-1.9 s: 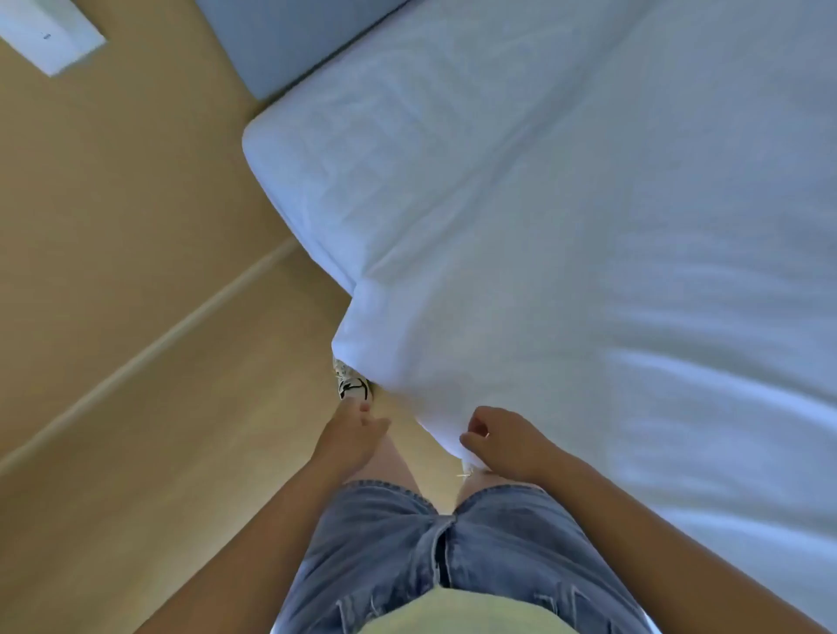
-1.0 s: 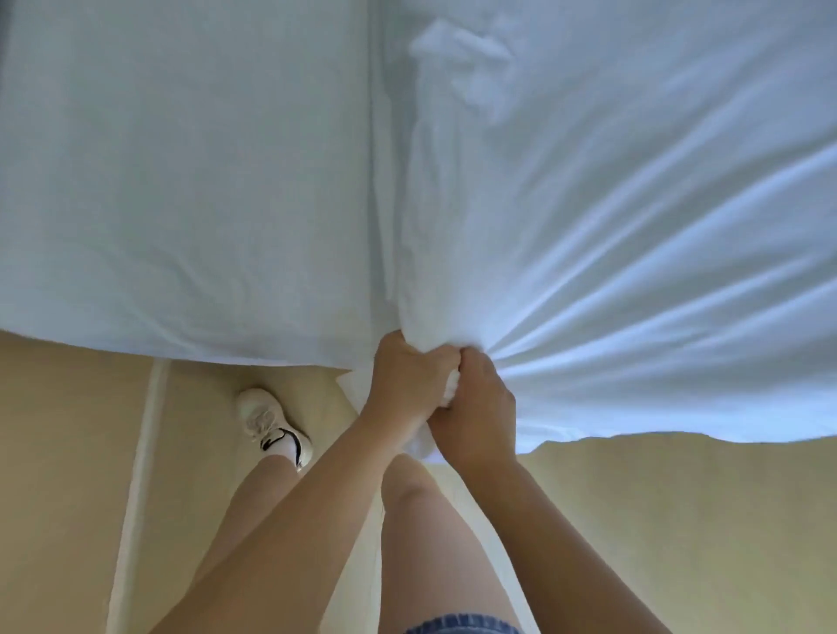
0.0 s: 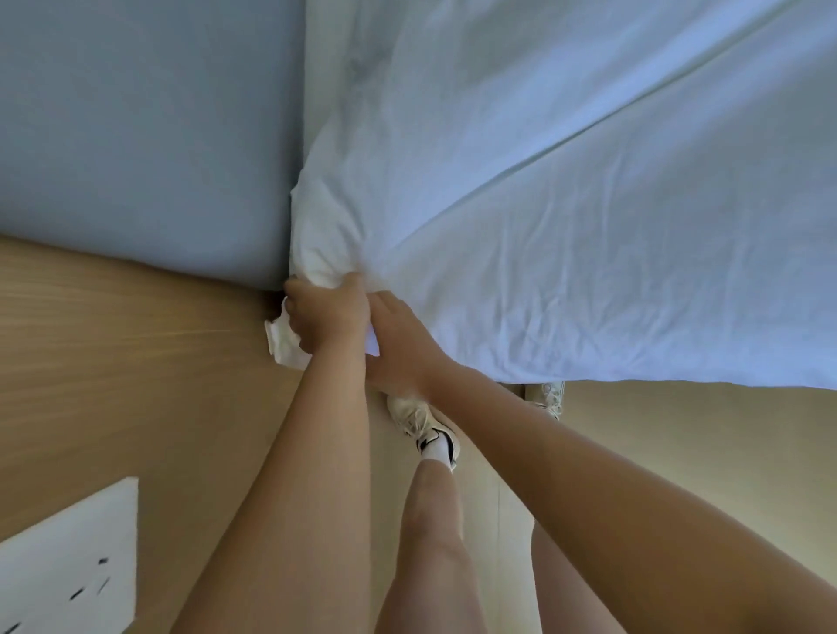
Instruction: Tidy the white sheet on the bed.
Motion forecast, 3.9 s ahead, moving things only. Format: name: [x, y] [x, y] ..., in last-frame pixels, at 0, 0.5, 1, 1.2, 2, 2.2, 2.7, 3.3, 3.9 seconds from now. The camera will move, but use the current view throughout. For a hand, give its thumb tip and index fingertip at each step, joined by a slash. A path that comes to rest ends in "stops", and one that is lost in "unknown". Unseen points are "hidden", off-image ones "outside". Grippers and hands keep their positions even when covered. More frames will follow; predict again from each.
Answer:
white bed sheet: [575, 196] [565, 195] [557, 184] [578, 197] outside outside outside outside outside
left hand: [355, 267]/[315, 274] [384, 286]/[319, 291] [272, 273]/[229, 275] [380, 324]/[332, 258] [811, 408]/[815, 315] [798, 417]/[829, 347] outside outside outside
right hand: [353, 351]/[353, 311] [452, 374]/[468, 292] [466, 349]/[443, 336] [466, 374]/[453, 343] outside outside outside outside outside

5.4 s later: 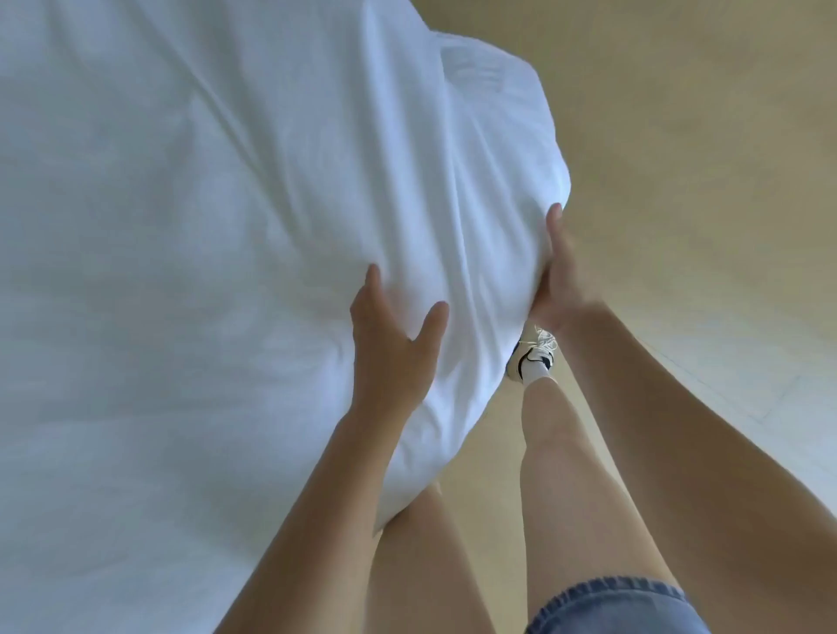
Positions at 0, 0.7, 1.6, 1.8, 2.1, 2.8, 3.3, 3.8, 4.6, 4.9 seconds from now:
white bed sheet: [235, 275] [310, 163] [345, 170] [386, 174] [126, 241] stops
left hand: [439, 302]/[369, 260] [513, 204]/[424, 173] [508, 143]/[487, 191] [528, 203]/[533, 224] [618, 251]/[632, 255] outside outside outside outside outside
right hand: [537, 198]/[496, 219] [600, 167]/[572, 208] [624, 221]/[638, 224] [648, 245]/[638, 241] [803, 226]/[784, 233] outside outside outside outside outside

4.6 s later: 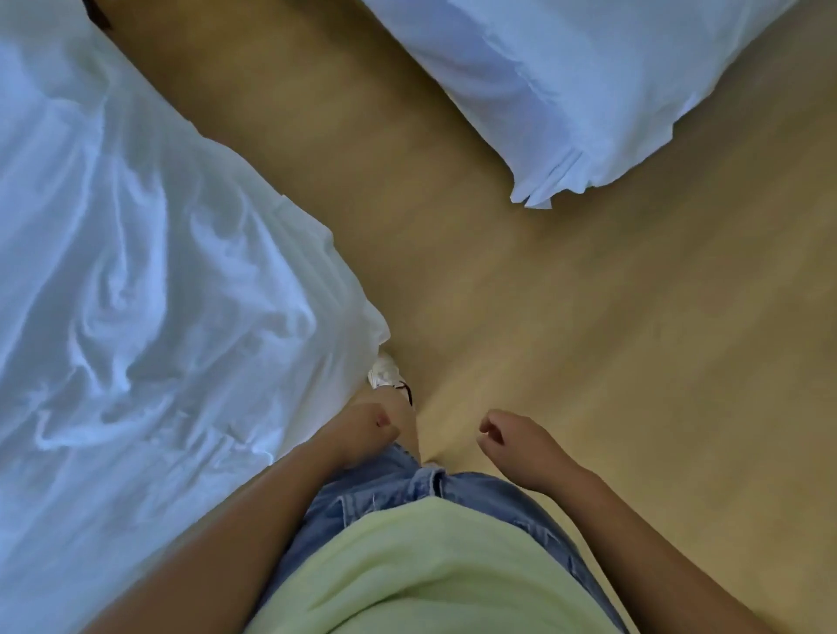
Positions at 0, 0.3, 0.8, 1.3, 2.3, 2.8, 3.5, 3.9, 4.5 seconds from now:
white bed sheet: [144, 327] [144, 327] [144, 327] [144, 327] [144, 327] outside outside outside outside
left hand: [394, 427]/[384, 436] [389, 239]/[385, 253] [351, 85]/[352, 89] outside outside outside outside outside outside
right hand: [483, 434]/[482, 434] [477, 265]/[480, 267] [425, 40]/[431, 53] outside outside outside outside outside outside

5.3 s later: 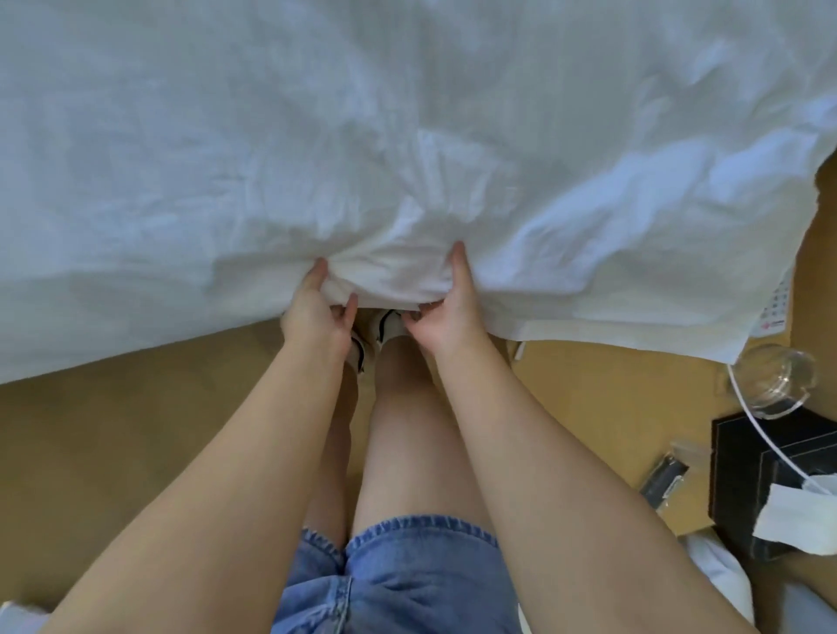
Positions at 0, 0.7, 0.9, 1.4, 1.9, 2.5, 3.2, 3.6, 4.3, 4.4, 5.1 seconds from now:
white bed sheet: [405, 163] [268, 161] [285, 168] [246, 184] [243, 218] [281, 226] [317, 254] [285, 253] outside outside outside
left hand: [329, 255]/[327, 265] [230, 190]/[244, 210] [239, 224]/[243, 224] [177, 273]/[219, 281] [204, 387]/[232, 386] [175, 407]/[217, 429] [265, 401]/[268, 411] [239, 405]/[243, 403] outside/[3, 460] [8, 456]/[16, 475] outside
right hand: [444, 234]/[422, 257] [477, 221]/[443, 231] [373, 272]/[357, 294] [337, 281]/[338, 285] [342, 322]/[343, 329] [379, 382]/[354, 393] [418, 352]/[407, 353] [289, 402]/[291, 401] outside outside outside

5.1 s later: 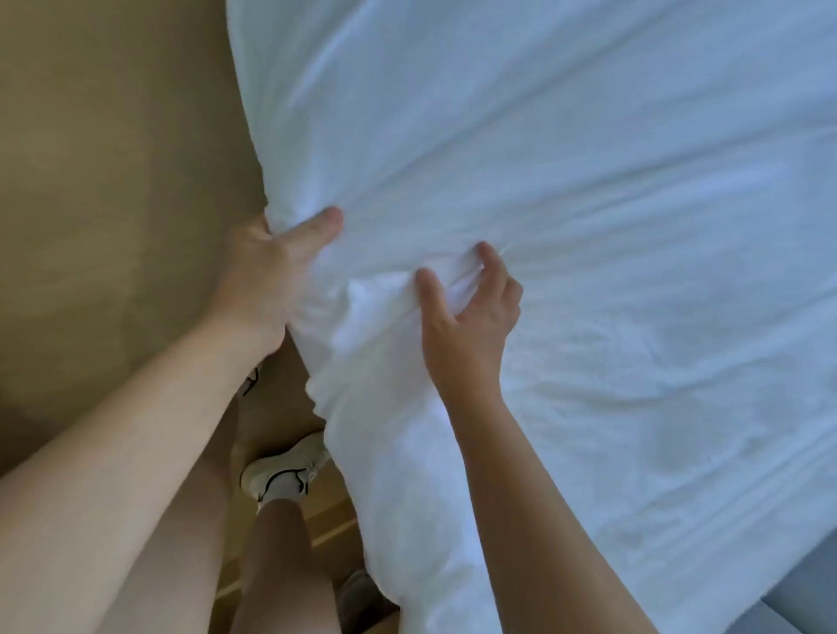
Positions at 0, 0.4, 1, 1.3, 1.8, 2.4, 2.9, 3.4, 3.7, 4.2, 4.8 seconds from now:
white bed sheet: [562, 275] [591, 209] [554, 148] [561, 82] outside outside outside outside outside hidden outside
left hand: [355, 214]/[352, 216] [367, 166]/[363, 164] [322, 138]/[321, 147] outside outside outside outside outside outside outside outside
right hand: [421, 267]/[478, 240] [400, 242]/[433, 195] [418, 269]/[430, 210] [415, 193]/[438, 138] outside outside outside outside outside unknown

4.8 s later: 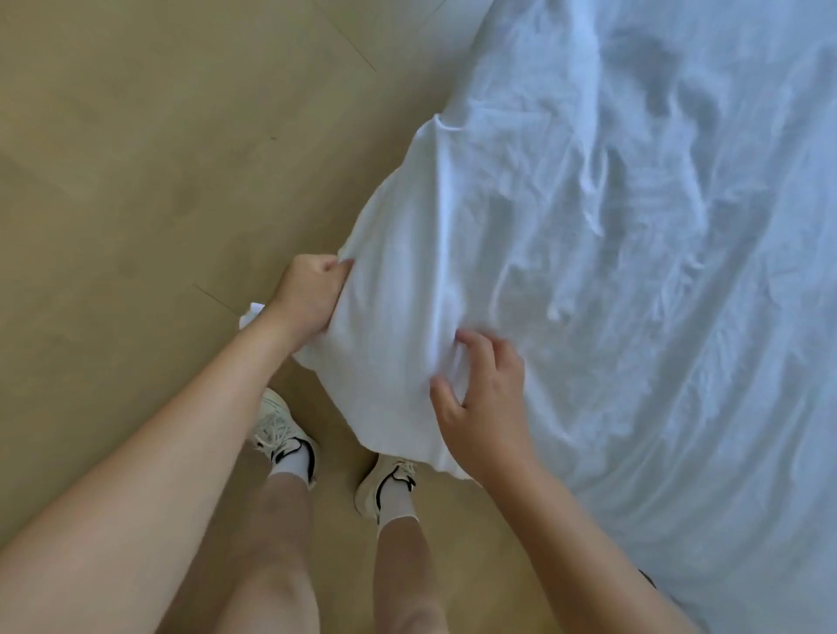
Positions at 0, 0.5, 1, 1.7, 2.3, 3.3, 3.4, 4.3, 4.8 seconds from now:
white bed sheet: [615, 288] [610, 282] [673, 247] [772, 204] [622, 233] outside outside outside outside
left hand: [357, 258]/[347, 283] [331, 233]/[327, 245] [437, 231]/[397, 254] [520, 136]/[467, 184] [466, 165]/[441, 183] outside outside outside outside
right hand: [434, 368]/[452, 330] [407, 341]/[431, 289] [481, 165]/[472, 243] [585, 173]/[561, 190] [442, 246]/[474, 223] outside outside outside outside

